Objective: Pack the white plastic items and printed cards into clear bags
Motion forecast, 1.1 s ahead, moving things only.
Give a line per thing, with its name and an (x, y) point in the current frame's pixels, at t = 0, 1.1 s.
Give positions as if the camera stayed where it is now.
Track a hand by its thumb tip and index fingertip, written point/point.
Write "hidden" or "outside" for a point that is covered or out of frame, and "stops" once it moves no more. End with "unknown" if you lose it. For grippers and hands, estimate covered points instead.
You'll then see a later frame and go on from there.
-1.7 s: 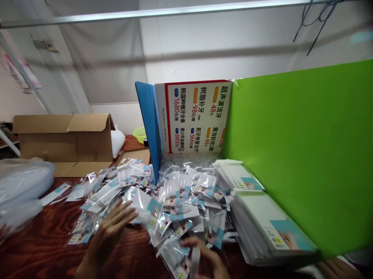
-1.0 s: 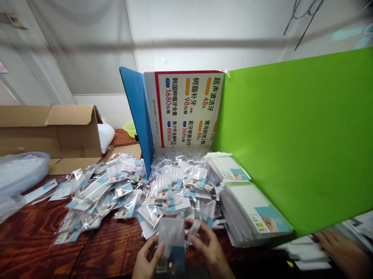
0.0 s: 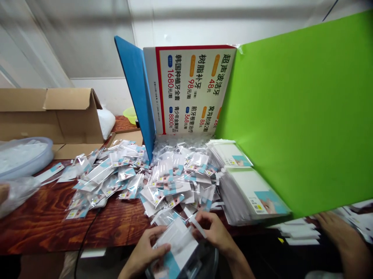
clear bag with white and teal card: (174, 248) (141, 210)
white adhesive backing strip: (198, 227) (221, 261)
left hand: (170, 246)/(175, 231) (140, 211)/(134, 201)
right hand: (190, 233)/(194, 228) (214, 261)/(210, 249)

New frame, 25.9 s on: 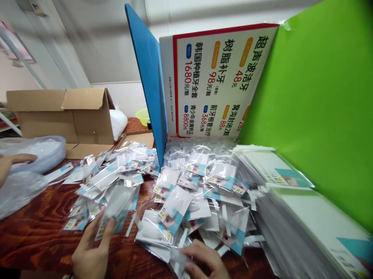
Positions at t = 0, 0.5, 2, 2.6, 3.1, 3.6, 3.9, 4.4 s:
clear bag with white and teal card: (116, 210) (164, 249) (189, 259) (190, 259) (194, 171) stops
white adhesive backing strip: hidden (189, 227) (232, 262) (231, 261) hidden hidden hidden hidden
left hand: (112, 219)/(104, 210) (149, 243)/(151, 226) unknown

